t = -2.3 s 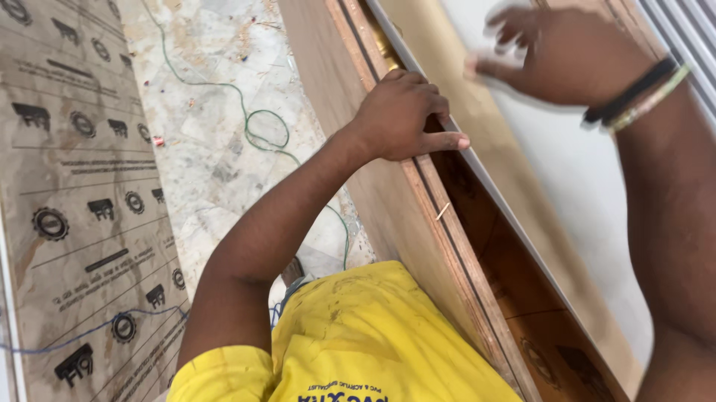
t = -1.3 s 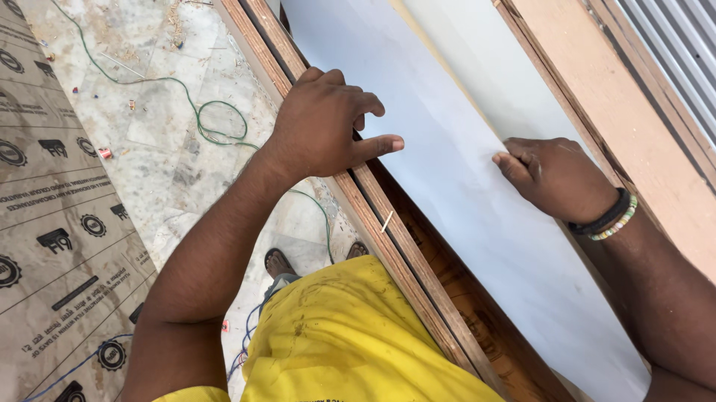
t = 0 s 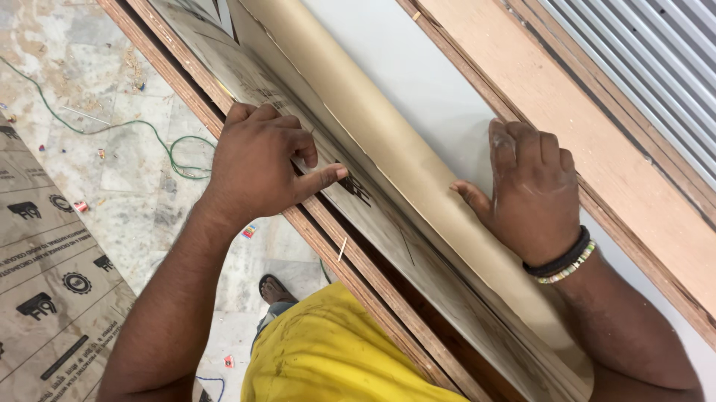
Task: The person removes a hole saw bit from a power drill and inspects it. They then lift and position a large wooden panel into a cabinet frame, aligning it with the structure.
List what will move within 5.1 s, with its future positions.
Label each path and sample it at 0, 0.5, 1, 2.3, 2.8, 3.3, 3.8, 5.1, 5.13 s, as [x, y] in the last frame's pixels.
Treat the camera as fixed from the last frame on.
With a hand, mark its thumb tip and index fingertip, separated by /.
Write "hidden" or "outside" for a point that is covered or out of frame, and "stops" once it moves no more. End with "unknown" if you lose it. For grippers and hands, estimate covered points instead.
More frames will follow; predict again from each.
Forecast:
large plywood panel: [313, 240] [316, 239] [318, 239] [291, 227] [297, 222] [304, 217] [302, 215] [189, 53] [187, 52]
shorter plywood panel: [345, 243] [344, 238] [345, 237] [343, 224] [346, 217] [360, 209] [371, 211] [233, 0] outside
thin white sheet with printed back: [380, 229] [383, 230] [383, 230] [364, 224] hidden hidden hidden hidden hidden
gray laminate sheet with brown paper backing: [436, 168] [430, 170] [421, 188] [403, 161] [414, 157] [391, 141] [397, 128] outside outside
left hand: [345, 178]/[296, 171] [347, 178]/[300, 170] [346, 176]/[299, 172] [349, 168]/[300, 175] [356, 167]/[306, 172] [366, 156]/[316, 162] [374, 166]/[324, 159] [335, 214]/[352, 167] [333, 216]/[352, 167]
right hand: [459, 188]/[501, 128] [442, 210]/[480, 144] [441, 187]/[467, 137] [449, 152]/[460, 139] [446, 127]/[455, 117] [353, 26]/[364, 23] [370, 51]/[387, 50] outside outside

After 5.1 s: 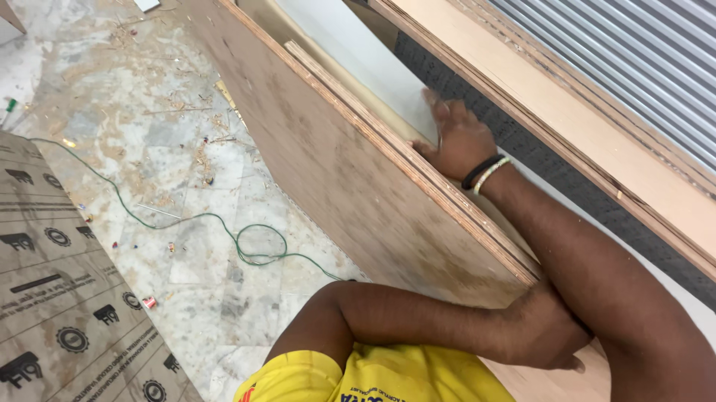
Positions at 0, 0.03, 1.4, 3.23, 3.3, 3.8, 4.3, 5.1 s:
large plywood panel: [375, 207] [374, 206] [396, 214] [397, 196] [394, 193] [346, 137] [327, 136] [365, 182]
shorter plywood panel: [420, 165] [418, 165] [435, 163] [484, 170] [480, 168] hidden hidden [417, 133]
gray laminate sheet with brown paper backing: [386, 100] [385, 100] [404, 110] [470, 103] [470, 103] [470, 103] [470, 103] [318, 17]
left hand: [575, 373]/[576, 323] [573, 376]/[578, 324] [384, 174]/[378, 111] [411, 134]/[414, 87] [396, 127]/[403, 68] [324, 77]/[326, 33] [299, 82]/[321, 26] outside
right hand: [414, 140]/[433, 95] [413, 143]/[429, 98] [429, 136]/[439, 106] [414, 109]/[427, 117] [418, 112]/[430, 117] unknown

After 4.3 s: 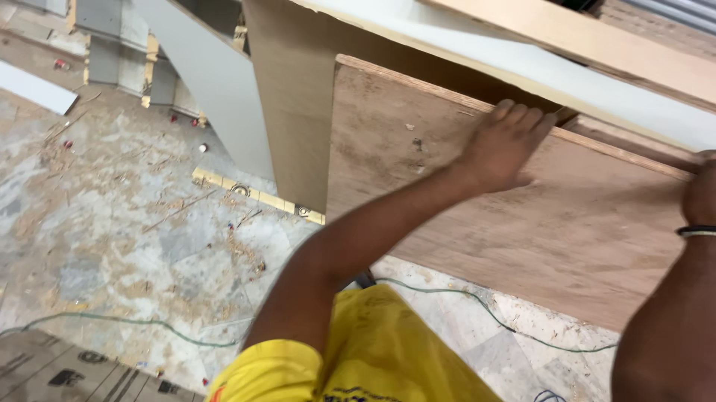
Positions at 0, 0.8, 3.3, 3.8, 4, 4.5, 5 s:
large plywood panel: [537, 212] [535, 225] hidden [430, 189] stops
gray laminate sheet with brown paper backing: [447, 61] [457, 97] hidden hidden hidden [193, 82] [149, 86]
left hand: [533, 182]/[548, 115] [378, 26]/[365, 7] unknown

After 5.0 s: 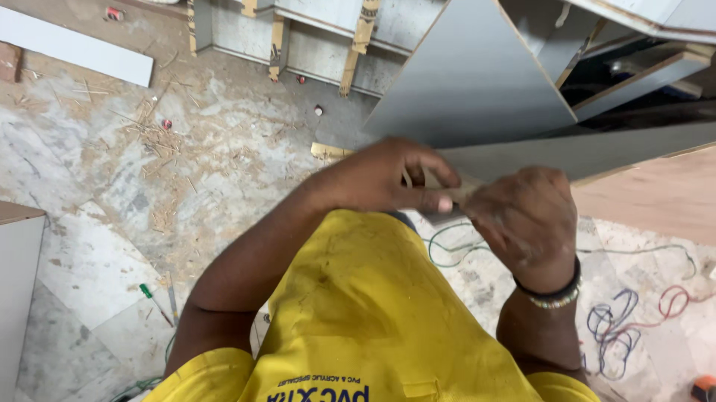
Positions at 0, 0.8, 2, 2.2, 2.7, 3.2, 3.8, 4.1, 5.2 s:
gray laminate sheet with brown paper backing: [559, 154] [521, 187] [514, 266] [510, 261] [500, 262] [480, 244] [457, 180] [428, 111] hidden
torn piece of brown paper: hidden [407, 4] [388, 122] [357, 113] [235, 105] [135, 113] [104, 48] outside hidden
left hand: [448, 205]/[451, 187] [401, 78]/[401, 80] [403, 186]/[402, 181] [355, 136]/[351, 129] [179, 84]/[172, 88] [81, 103]/[79, 110] [156, 113]/[142, 99] [375, 140]/[372, 100] unknown
right hand: [459, 201]/[466, 202] [470, 250]/[468, 257] outside outside/[544, 400] outside [476, 300]/[481, 292] [462, 204]/[471, 200] [462, 80]/[475, 54] [587, 332]/[582, 326]

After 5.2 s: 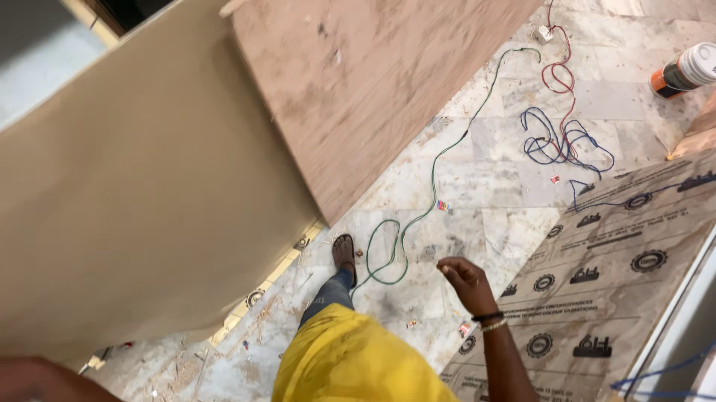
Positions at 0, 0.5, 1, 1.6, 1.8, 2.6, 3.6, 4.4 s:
right hand: [445, 268]/[442, 265] [477, 120]/[472, 120] [555, 45]/[549, 46] outside outside outside outside outside

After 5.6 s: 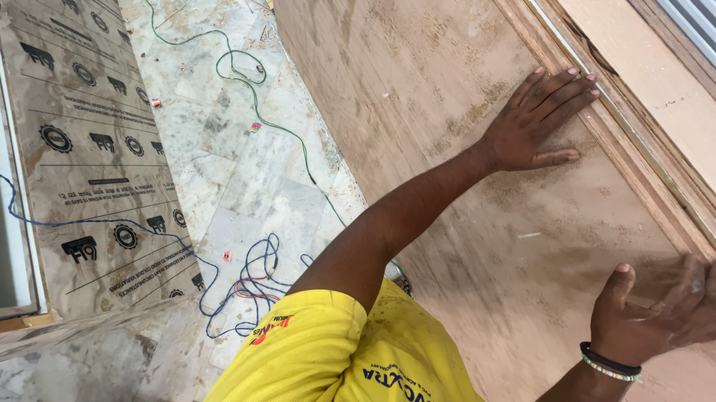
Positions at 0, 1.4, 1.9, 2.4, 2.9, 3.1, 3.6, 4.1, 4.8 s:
large plywood panel: [503, 201] [503, 201] [503, 201] [529, 216] [523, 227] [520, 226] [505, 229] [506, 236] [457, 212]
shorter plywood panel: [632, 156] [632, 156] [632, 156] [623, 150] [618, 149] [617, 153] [600, 170] [594, 181] [575, 198]
right hand: [625, 259]/[688, 257] [623, 265]/[683, 263] outside [591, 213]/[657, 191] [593, 217]/[653, 190] [592, 218]/[652, 194] [635, 208]/[646, 220] [606, 206]/[620, 241] [621, 223]/[668, 214]

